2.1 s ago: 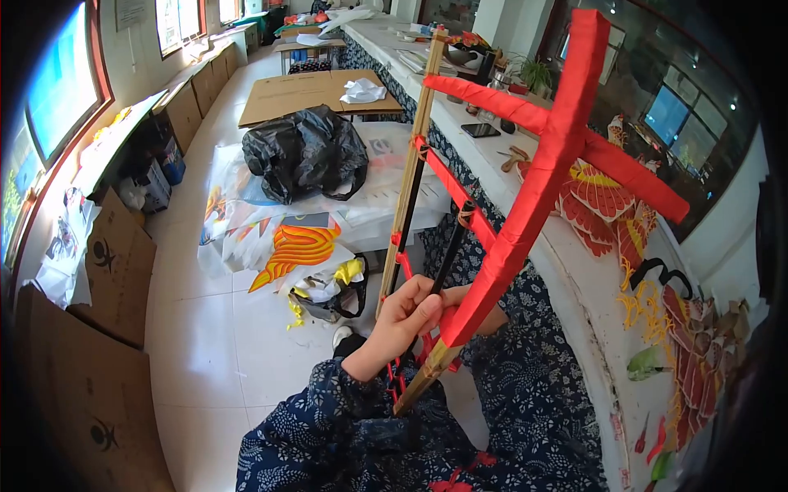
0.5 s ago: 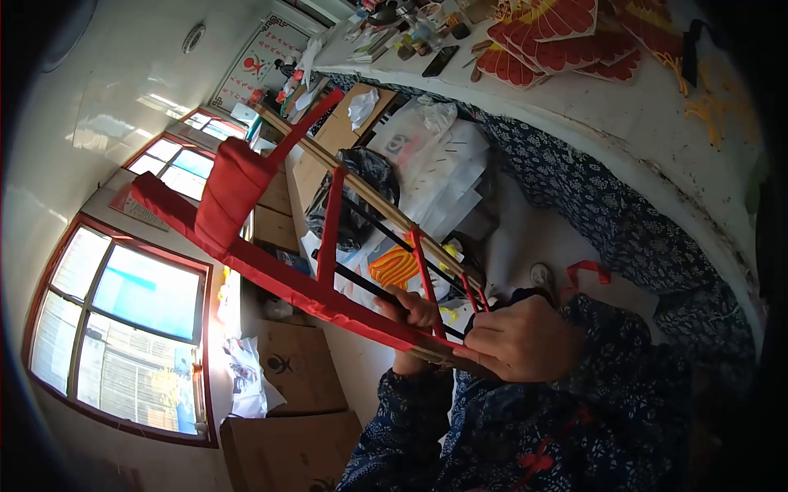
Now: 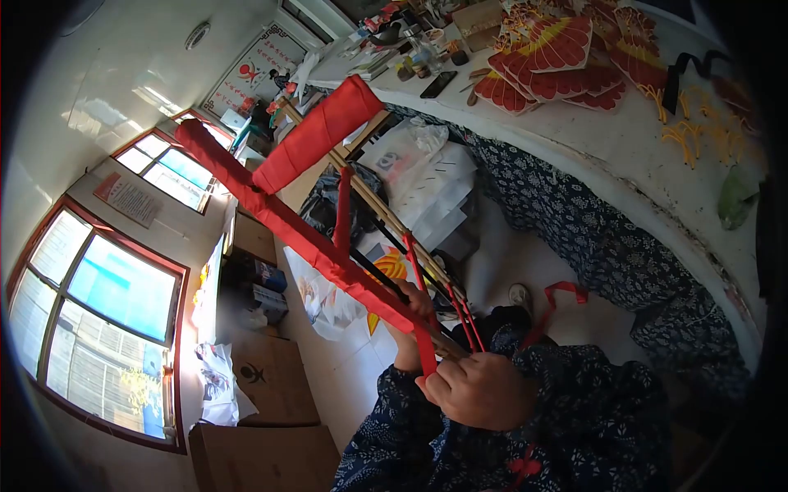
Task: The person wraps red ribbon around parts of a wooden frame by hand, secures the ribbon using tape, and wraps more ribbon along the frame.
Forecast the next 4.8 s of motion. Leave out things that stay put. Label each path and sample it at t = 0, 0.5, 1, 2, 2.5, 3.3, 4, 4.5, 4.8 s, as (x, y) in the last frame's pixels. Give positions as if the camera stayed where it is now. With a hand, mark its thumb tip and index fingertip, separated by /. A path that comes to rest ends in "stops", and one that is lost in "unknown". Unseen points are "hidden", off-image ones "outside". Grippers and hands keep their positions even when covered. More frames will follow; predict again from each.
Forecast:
wooden frame partly wrapped in red: (345, 264) (350, 253) (351, 251) (342, 264) (331, 253) (342, 270) stops
long red ribbon: (427, 359) (399, 344) (395, 341) (368, 386) (368, 387) (425, 425) (320, 405) (428, 350) (337, 482)
left hand: (383, 290)/(408, 297) (399, 294)/(400, 299) (358, 318)/(358, 302) (396, 342)/(390, 314) (390, 340)/(401, 309) (434, 430)/(452, 419) (321, 416)/(332, 415) (464, 461)/(469, 442) (360, 462)/(364, 455)
right hand: (427, 387)/(445, 383) (381, 370)/(391, 369) (392, 374)/(391, 365) (381, 405)/(374, 388) (377, 415)/(376, 399) (424, 432)/(425, 408) (589, 366)/(586, 360) (416, 472)/(407, 463) (422, 459)/(415, 439)

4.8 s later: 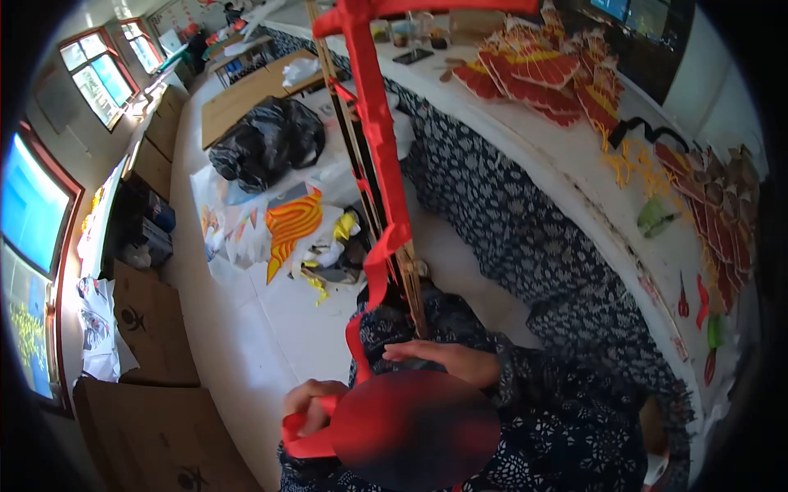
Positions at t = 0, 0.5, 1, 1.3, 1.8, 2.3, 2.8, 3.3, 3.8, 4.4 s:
wooden frame partly wrapped in red: (383, 154) (383, 154) (383, 154) (383, 154) (383, 154) (382, 147) (370, 139) (371, 136) stops
long red ribbon: (308, 437) (237, 399) (381, 363) (363, 352) (318, 340) (364, 292) (317, 297) (311, 272) (304, 276) (301, 273)
left hand: (337, 402)/(339, 392) (158, 405)/(159, 386) (375, 377)/(366, 366) (364, 363)/(357, 350) (307, 337)/(279, 309) (373, 257)/(381, 251) (349, 267)/(333, 267) (319, 262)/(318, 261) (293, 261)/(291, 258) (300, 278)/(301, 274)
right hand: (410, 389)/(398, 365) (497, 322)/(501, 324) (397, 365)/(396, 353) (373, 370)/(372, 361) (414, 318)/(405, 304) (409, 183)/(402, 159) (380, 187)/(376, 176) (385, 187)/(382, 179) (382, 216)/(376, 192) (381, 240)/(376, 205)

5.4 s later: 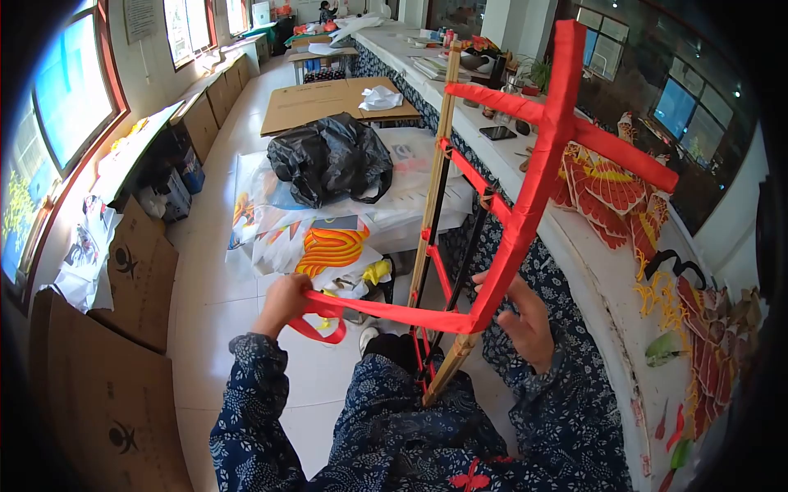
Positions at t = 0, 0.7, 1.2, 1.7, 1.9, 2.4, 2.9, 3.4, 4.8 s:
wooden frame partly wrapped in red: (515, 242) (527, 223) (540, 224) (540, 224) (540, 224) (538, 231) (553, 238) (500, 256) (488, 257)
long red ribbon: (326, 307) (455, 302) (471, 299) (497, 265) (497, 294) (526, 292) (475, 358) (476, 360) (480, 334)
left hand: (309, 300)/(308, 289) (477, 261)/(502, 248) (491, 264)/(510, 234) (472, 249)/(479, 221) (470, 263)/(473, 241) (473, 275)/(474, 253) (498, 223)/(493, 248) (468, 264)/(464, 297) (473, 273)/(470, 305)
right hand: (485, 316)/(488, 285) (493, 268)/(486, 234) (507, 261)/(505, 246) (542, 240)/(543, 235) (535, 270)/(536, 266) (551, 296)/(551, 291) (504, 351)/(508, 326) (473, 373)/(482, 329) (496, 318)/(497, 317)

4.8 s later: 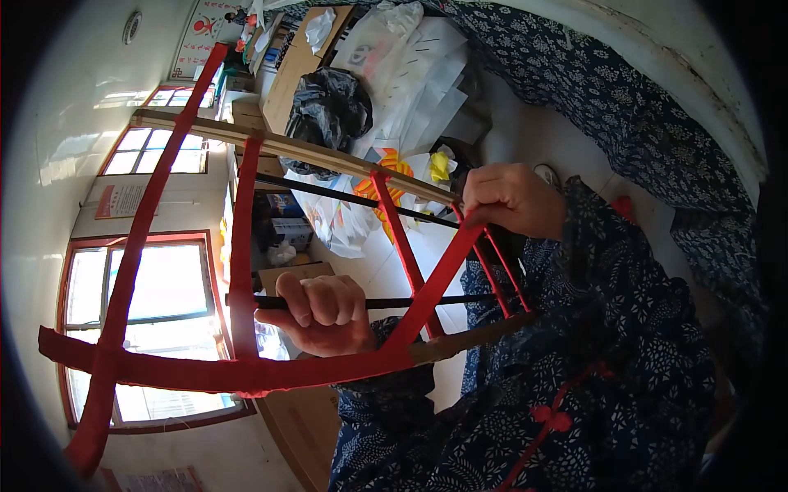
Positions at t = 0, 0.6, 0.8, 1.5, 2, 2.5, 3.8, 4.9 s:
wooden frame partly wrapped in red: (246, 295) (248, 293) (247, 293) (259, 339) (271, 312) (272, 322) (233, 381) (211, 395)
long red ribbon: (449, 264) (521, 293) (554, 338) (422, 409) (401, 388) (386, 387) (383, 395) (394, 332)
left hand: (248, 318)/(302, 319) (251, 312)/(306, 310) (251, 309)/(307, 308) (252, 319)/(299, 327) (333, 377)/(336, 362) (376, 388)/(372, 384) (389, 404)/(381, 396) (393, 327)/(394, 324)
right hand: (471, 223)/(475, 216) (561, 286)/(574, 263) (577, 351)/(598, 326) (424, 453)/(437, 448) (393, 432)/(395, 424) (376, 418)/(360, 382) (289, 389)/(302, 357) (285, 395)/(303, 357)

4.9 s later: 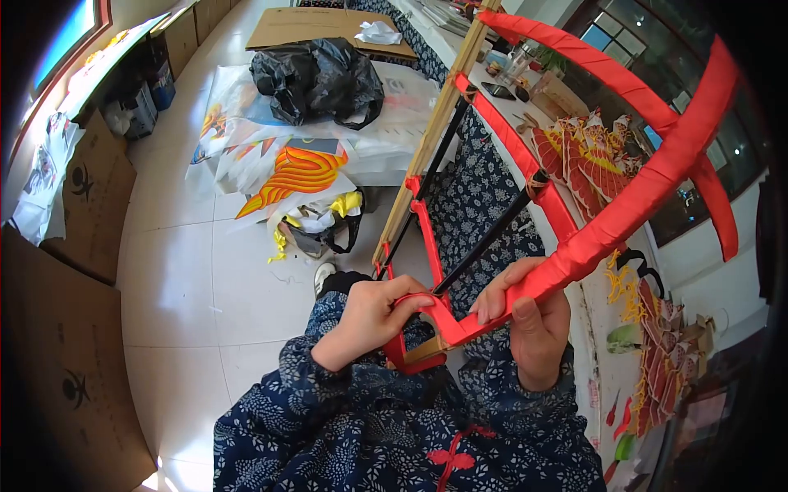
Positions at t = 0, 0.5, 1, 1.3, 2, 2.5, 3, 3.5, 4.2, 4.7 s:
wooden frame partly wrapped in red: (564, 240) (607, 261) (566, 247) (575, 247) stops
long red ribbon: (412, 307) (433, 363) (424, 305) (394, 320) (382, 364) (316, 407) (241, 334) (448, 295) (419, 294) (438, 339)
left hand: (426, 302)/(420, 300) (452, 315)/(451, 309) (435, 305)/(426, 293) (418, 304)/(411, 289) (369, 428)/(349, 401) (342, 399)/(338, 375) (221, 318)/(222, 306) (446, 260)/(449, 240) (439, 257)/(436, 233) (465, 290)/(470, 277)
right hand: (526, 304)/(507, 275) (532, 304)/(510, 285) (543, 280)/(517, 254) (432, 365)/(427, 350) (362, 431)/(352, 418) (324, 433)/(302, 419) (454, 394)/(433, 379) (495, 278)/(483, 254) (461, 269)/(450, 236) (482, 284)/(480, 259)

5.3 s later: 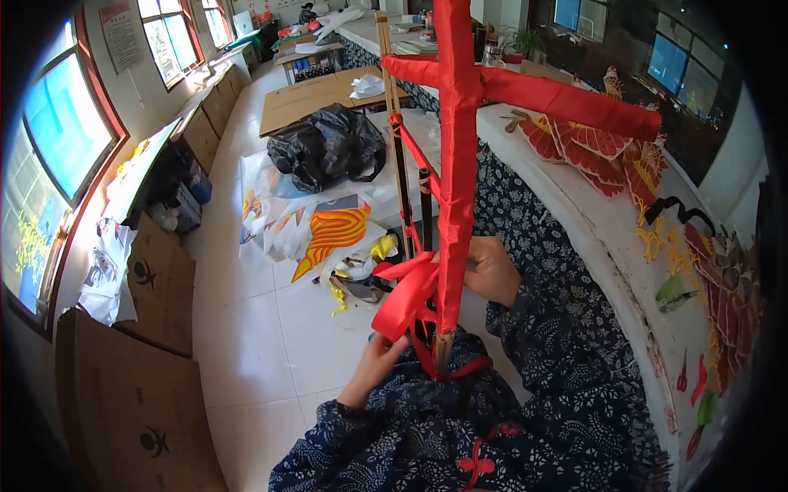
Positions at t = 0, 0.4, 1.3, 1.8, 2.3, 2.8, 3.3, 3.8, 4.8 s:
wooden frame partly wrapped in red: (454, 221) (454, 221) (454, 221) (454, 221) (454, 221) (450, 218) (469, 202) (452, 197) (492, 210)
long red ribbon: (406, 298) (397, 295) (353, 292) (488, 261) (530, 276) (472, 334) (490, 322) (470, 324) (469, 301)
left hand: (402, 336)/(398, 323) (360, 327)/(369, 327) (207, 248)/(206, 256) (468, 255)/(498, 219) (369, 260)/(383, 251) (412, 245)/(422, 235) (408, 231)/(419, 267) (404, 238)/(420, 276) (428, 232)/(446, 266)
right hand: (443, 272)/(440, 259) (457, 266)/(455, 256) (538, 242)/(529, 238) (475, 262)/(472, 216) (553, 276)/(547, 273) (499, 329)/(515, 297) (491, 308)/(469, 287) (464, 297)/(449, 277) (481, 299)/(478, 289)

